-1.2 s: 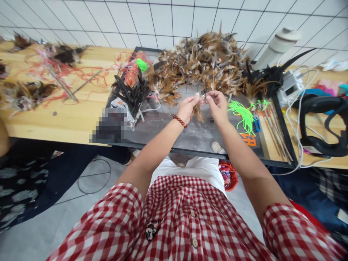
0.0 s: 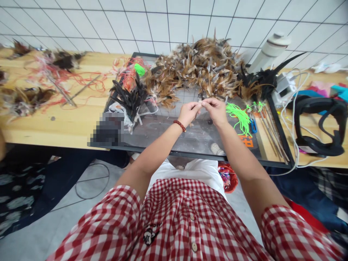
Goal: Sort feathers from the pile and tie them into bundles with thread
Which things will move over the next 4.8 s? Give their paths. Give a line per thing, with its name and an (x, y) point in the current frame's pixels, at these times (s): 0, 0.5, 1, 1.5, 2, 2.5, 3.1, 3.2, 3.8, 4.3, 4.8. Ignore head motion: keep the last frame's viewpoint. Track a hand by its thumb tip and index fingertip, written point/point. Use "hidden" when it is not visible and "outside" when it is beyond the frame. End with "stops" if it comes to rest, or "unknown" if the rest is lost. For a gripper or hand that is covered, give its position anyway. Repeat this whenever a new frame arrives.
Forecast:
small brown feather bundle: (197, 112) (193, 119) (194, 116) (194, 112) (195, 112) (196, 114) (195, 114) (195, 114) (196, 117) (189, 110) (189, 108)
left hand: (203, 103)/(200, 112) (208, 109)/(203, 115) (203, 100)/(200, 108) (198, 97)/(197, 105) (200, 96)/(197, 105) (204, 99)/(201, 107) (202, 100)/(200, 108) (202, 101)/(200, 108) (207, 104)/(204, 112) (192, 93)/(192, 102) (189, 94)/(191, 101)
right hand: (201, 102)/(201, 104) (203, 109)/(201, 108) (207, 97)/(208, 99) (205, 102)/(204, 103) (204, 99)/(204, 99) (201, 101)/(202, 105) (199, 102)/(201, 103) (200, 102)/(202, 102) (202, 103)/(202, 106) (206, 103)/(205, 102) (203, 99)/(201, 101)

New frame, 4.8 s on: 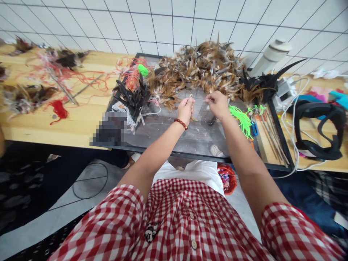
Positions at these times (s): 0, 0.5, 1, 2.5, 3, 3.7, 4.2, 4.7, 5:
small brown feather bundle: (192, 109) (198, 114) (195, 111) (193, 108) (197, 111) (197, 118) (198, 117) (194, 113) (194, 113)
small dark feather: hidden hidden (216, 100) (195, 104) (196, 108) hidden hidden hidden hidden
left hand: (193, 96)/(194, 103) (200, 102)/(200, 108) (197, 98)/(197, 104) (194, 95)/(195, 99) (200, 96)/(199, 104) (208, 103)/(204, 110) (207, 103)/(204, 110) (199, 97)/(198, 104) (198, 96)/(198, 104)
right hand: (205, 102)/(204, 103) (202, 104)/(205, 102) (215, 95)/(214, 94) (196, 105)/(198, 107) (204, 99)/(203, 103) (206, 100)/(200, 103) (207, 98)/(206, 102) (217, 108)/(222, 113) (218, 98)/(220, 103)

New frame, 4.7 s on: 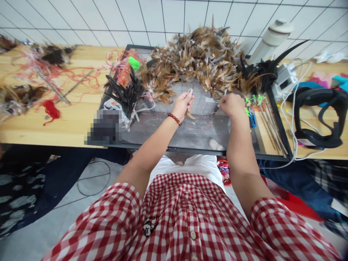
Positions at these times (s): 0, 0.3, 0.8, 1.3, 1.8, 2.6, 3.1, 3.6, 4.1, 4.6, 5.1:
small brown feather bundle: (189, 106) (189, 106) (193, 109) (186, 102) (178, 100) (191, 107) (188, 109) (191, 113) (192, 120) (188, 115) (190, 115)
neon green thread: hidden hidden (205, 97) (199, 99) (199, 98) (196, 100) (196, 98) (200, 106) (201, 120) (198, 111) (199, 112)
left hand: (193, 89)/(193, 97) (193, 88)/(193, 96) (200, 92)/(201, 94) (189, 87)/(191, 92) (178, 86)/(180, 89) (197, 94)/(196, 97) (196, 94)/(193, 101) (200, 109)/(198, 113) (209, 117)/(201, 122) (202, 104)/(196, 110) (202, 106)/(197, 110)
right hand: (213, 100)/(218, 105) (214, 89)/(216, 94) (216, 81)/(215, 88) (204, 89)/(206, 92) (214, 95)/(214, 97) (199, 102)/(197, 101) (201, 100)/(197, 99) (201, 95)/(198, 101) (199, 94)/(196, 98) (196, 102)/(197, 104) (197, 103)/(193, 100)

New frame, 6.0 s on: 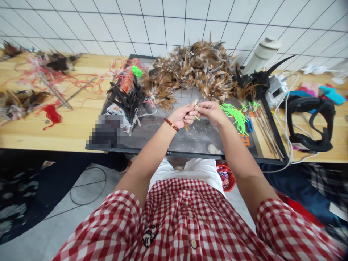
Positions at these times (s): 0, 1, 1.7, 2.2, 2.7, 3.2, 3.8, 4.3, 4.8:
small brown feather bundle: (190, 116) (193, 112) (189, 111) (191, 114) (192, 115) (197, 116) (196, 112) (195, 112) (193, 112)
neon green thread: (196, 112) (196, 109) (191, 101) (193, 103) (197, 108) (197, 111) (197, 104) (197, 103) (193, 103)
left hand: (196, 104)/(195, 109) (195, 112)/(195, 116) (193, 98)/(190, 106) (196, 101)/(195, 106) (202, 109)/(197, 116) (200, 113)/(201, 118) (196, 106)/(194, 113) (195, 106)/(195, 114) (199, 105)/(199, 108)
right hand: (196, 109)/(195, 109) (197, 107)/(198, 111) (192, 107)/(192, 106) (197, 101)/(201, 107) (196, 104)/(201, 108) (194, 104)/(199, 108) (195, 106)/(199, 107) (195, 107)/(197, 108) (200, 105)/(202, 107)

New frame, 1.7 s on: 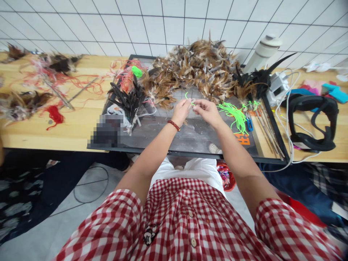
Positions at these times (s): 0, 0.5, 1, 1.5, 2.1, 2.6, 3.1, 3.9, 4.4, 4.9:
small brown feather bundle: (189, 110) (190, 113) (192, 114) (196, 115) (196, 111) (195, 112) (193, 112) (194, 102) (195, 104) (193, 107)
neon green thread: (191, 101) (192, 102) (197, 108) (197, 110) (196, 104) (196, 102) (193, 103) (189, 104) (191, 104) (191, 102)
left hand: (192, 97)/(190, 106) (195, 100)/(194, 105) (202, 108)/(196, 116) (200, 112)/(201, 117) (195, 105)/(194, 113) (195, 105)/(195, 113) (198, 105)/(198, 107) (192, 101)/(193, 104) (194, 101)/(195, 104) (187, 94)/(184, 102)
right hand: (192, 106)/(192, 105) (196, 100)/(201, 106) (195, 104)/(200, 107) (193, 104)/(199, 107) (195, 106)/(199, 107) (195, 107)/(197, 107) (200, 104)/(202, 107) (194, 106)/(194, 108) (196, 99)/(198, 105) unknown

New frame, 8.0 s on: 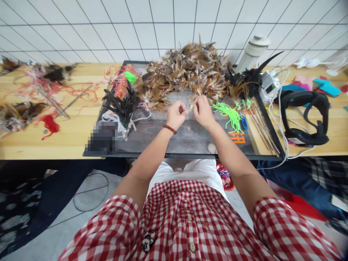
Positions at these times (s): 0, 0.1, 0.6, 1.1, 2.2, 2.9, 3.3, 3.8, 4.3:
small brown feather bundle: (191, 104) (191, 103) (188, 99) (241, 86) (240, 92) stops
neon green thread: (190, 109) (191, 108) (189, 113) (239, 102) (247, 104) stops
small pale brown feather: hidden hidden hidden hidden hidden hidden hidden (190, 115) (197, 101)
left hand: (187, 113)/(185, 111) (191, 114)/(186, 112) (192, 111)/(186, 108) (193, 112)/(189, 110) (187, 107)/(188, 100) (183, 98)/(181, 96) (181, 97)/(180, 93) (179, 95)/(177, 94) (187, 102)/(187, 101)
right hand: (193, 105)/(193, 106) (192, 104)/(193, 105) (189, 102)/(193, 108) (241, 90)/(242, 96) unknown

